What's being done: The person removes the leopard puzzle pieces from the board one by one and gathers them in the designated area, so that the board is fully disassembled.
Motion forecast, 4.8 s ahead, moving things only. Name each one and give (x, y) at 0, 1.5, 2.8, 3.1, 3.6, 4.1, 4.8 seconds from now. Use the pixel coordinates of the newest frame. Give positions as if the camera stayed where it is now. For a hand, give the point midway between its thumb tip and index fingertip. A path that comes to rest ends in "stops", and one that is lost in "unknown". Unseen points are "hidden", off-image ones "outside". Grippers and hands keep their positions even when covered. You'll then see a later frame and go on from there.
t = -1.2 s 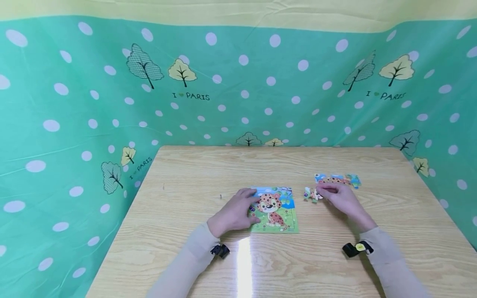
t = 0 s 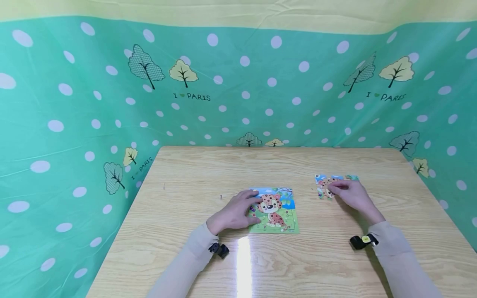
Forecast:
puzzle piece with leopard face: (274, 207) (274, 207) (273, 207) (274, 206) (273, 204) (280, 205) (292, 202)
right hand: (329, 186) (280, 196) (275, 206) (275, 205) (277, 202) (284, 199) (296, 199)

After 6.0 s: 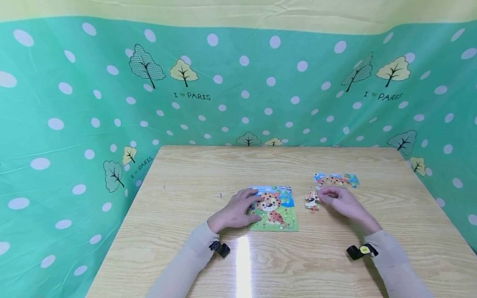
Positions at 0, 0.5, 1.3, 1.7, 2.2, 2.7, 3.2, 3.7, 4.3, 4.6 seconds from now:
puzzle piece with leopard face: (312, 199) (324, 196) (338, 192) stops
right hand: (317, 196) (331, 192) (346, 187) (346, 186) (347, 186) (345, 186) (330, 188) (316, 192) (300, 194) (293, 194)

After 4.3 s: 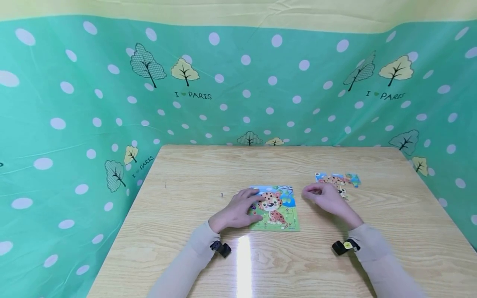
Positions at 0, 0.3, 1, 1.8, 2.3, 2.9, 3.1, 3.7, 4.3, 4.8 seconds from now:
blue and green puzzle piece: (288, 205) (288, 205) (288, 205) (288, 205) (288, 205) (288, 205) (288, 205) (288, 204) (289, 203) (301, 199)
right hand: (302, 193) (294, 194) (277, 204) (278, 204) (279, 200) (279, 201) (279, 201) (280, 199) (284, 193) (296, 191)

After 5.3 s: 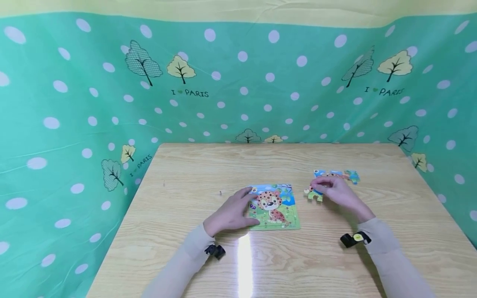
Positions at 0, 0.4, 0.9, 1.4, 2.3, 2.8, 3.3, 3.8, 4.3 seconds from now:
blue and green puzzle piece: (314, 195) (327, 193) (342, 192) (356, 191) stops
right hand: (309, 185) (323, 182) (338, 180) (353, 181) (354, 182) (343, 184) (327, 188) (314, 193) (297, 199)

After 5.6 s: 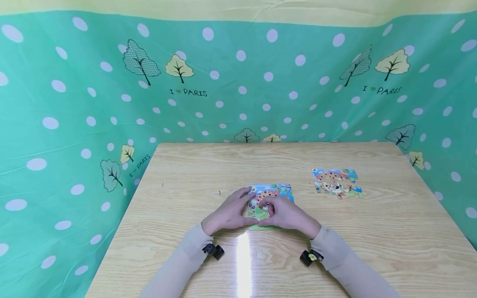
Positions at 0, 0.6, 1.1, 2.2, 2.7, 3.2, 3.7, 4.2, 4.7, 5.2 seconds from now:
green corner puzzle piece: (259, 217) (259, 217) (259, 215) (264, 209) (281, 208) (297, 206) (309, 205) (320, 204) (328, 203) (326, 204)
right hand: (256, 219) (256, 220) (256, 218) (266, 205) (280, 202) (297, 199) (309, 198) (320, 198) (326, 199) (326, 199)

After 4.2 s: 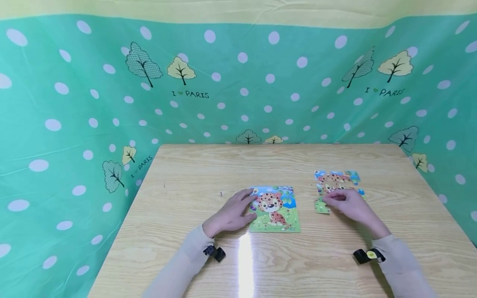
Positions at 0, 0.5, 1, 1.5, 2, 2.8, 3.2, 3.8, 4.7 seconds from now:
right hand: (322, 200) (328, 202) (328, 201) (319, 202) (302, 207) (271, 221) (268, 223) (266, 223) (270, 217)

